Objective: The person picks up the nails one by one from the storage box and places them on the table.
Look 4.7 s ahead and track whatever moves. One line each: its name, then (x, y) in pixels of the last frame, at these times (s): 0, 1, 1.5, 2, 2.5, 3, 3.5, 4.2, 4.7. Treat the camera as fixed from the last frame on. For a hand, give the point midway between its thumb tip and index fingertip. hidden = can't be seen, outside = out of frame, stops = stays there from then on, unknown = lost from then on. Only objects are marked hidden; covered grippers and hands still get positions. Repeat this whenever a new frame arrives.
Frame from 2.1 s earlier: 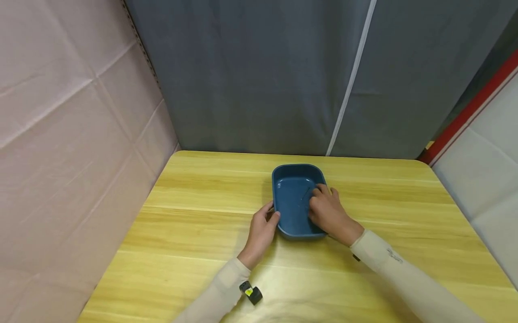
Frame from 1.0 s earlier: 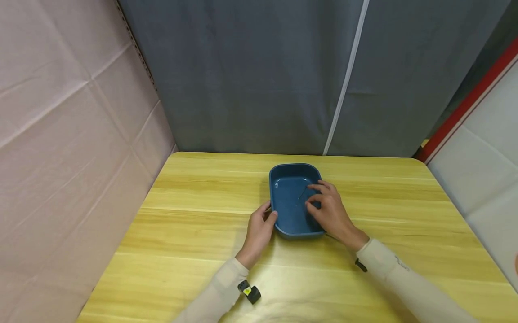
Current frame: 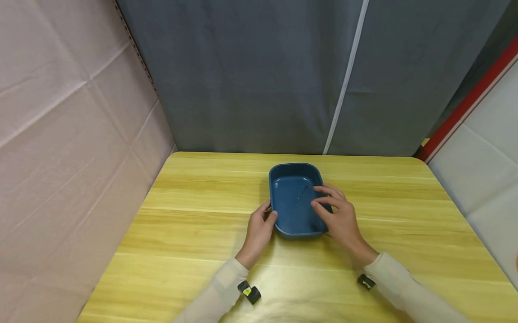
thin metal nail: (313, 202) (338, 214) (342, 222) (339, 233) (335, 239) (332, 240) stops
right hand: (313, 205) (340, 219) (344, 226) (342, 238) (338, 246) (335, 247) (335, 248) (338, 226) (330, 216)

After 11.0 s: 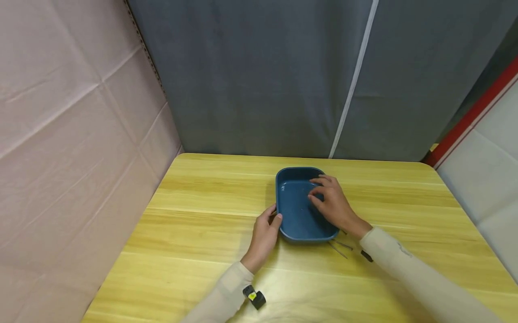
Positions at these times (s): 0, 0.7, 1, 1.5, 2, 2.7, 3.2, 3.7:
thin metal nail: (310, 194) (312, 197) (314, 197) (319, 200) (331, 205) (339, 213) (341, 219) (343, 232)
right hand: (310, 197) (311, 202) (313, 202) (320, 204) (332, 209) (341, 220) (343, 225) (345, 235)

